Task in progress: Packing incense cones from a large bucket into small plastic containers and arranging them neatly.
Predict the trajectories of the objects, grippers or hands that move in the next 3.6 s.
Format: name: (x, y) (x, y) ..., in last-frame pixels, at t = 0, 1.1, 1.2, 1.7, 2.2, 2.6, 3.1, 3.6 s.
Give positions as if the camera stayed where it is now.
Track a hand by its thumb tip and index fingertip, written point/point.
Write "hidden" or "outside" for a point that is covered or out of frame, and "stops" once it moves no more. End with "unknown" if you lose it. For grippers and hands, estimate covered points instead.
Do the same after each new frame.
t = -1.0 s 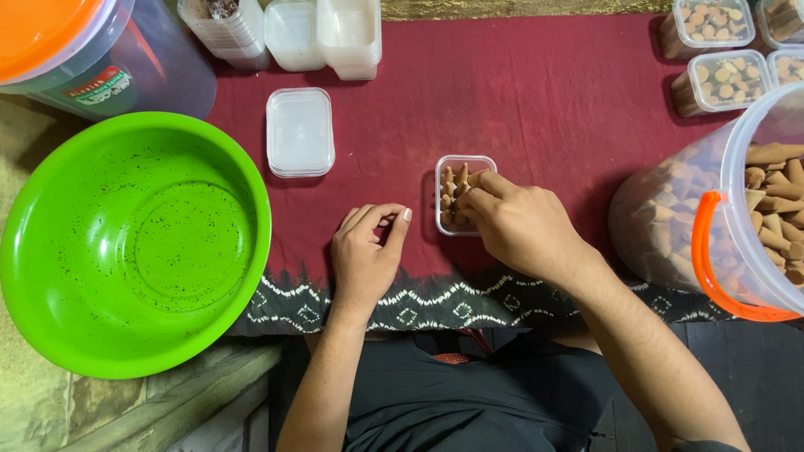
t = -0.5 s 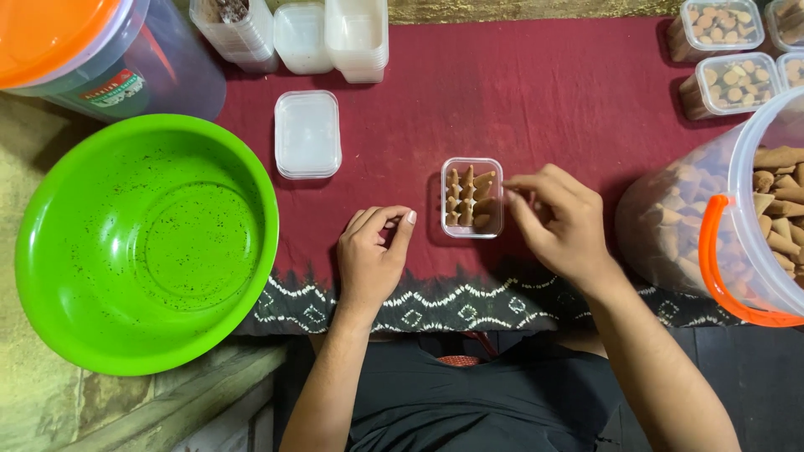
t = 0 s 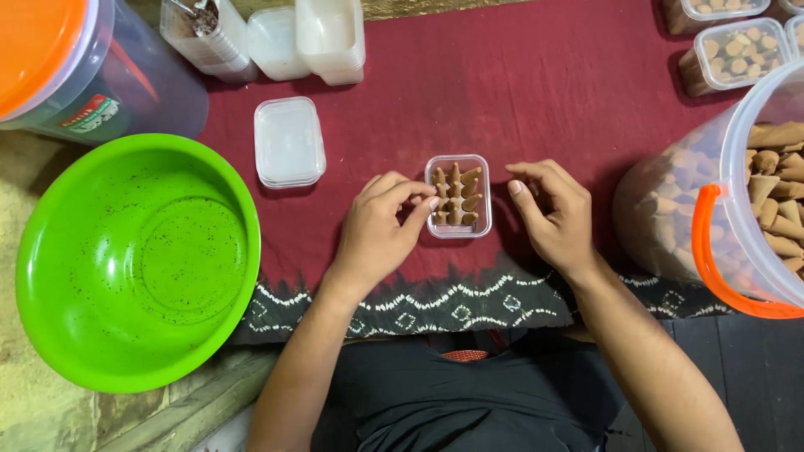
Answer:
left hand: (433, 202)/(434, 194) (452, 198)/(445, 204) (456, 198)/(448, 203) (448, 180)/(448, 180) (438, 172)/(441, 171) (439, 182)/(435, 190) (429, 170)/(423, 179) (435, 184)/(430, 186)
right hand: (513, 181)/(506, 167) (517, 178)/(511, 170) (517, 179)/(510, 171) (515, 181)/(505, 174) (497, 196)/(486, 185) (492, 198)/(483, 188) stops

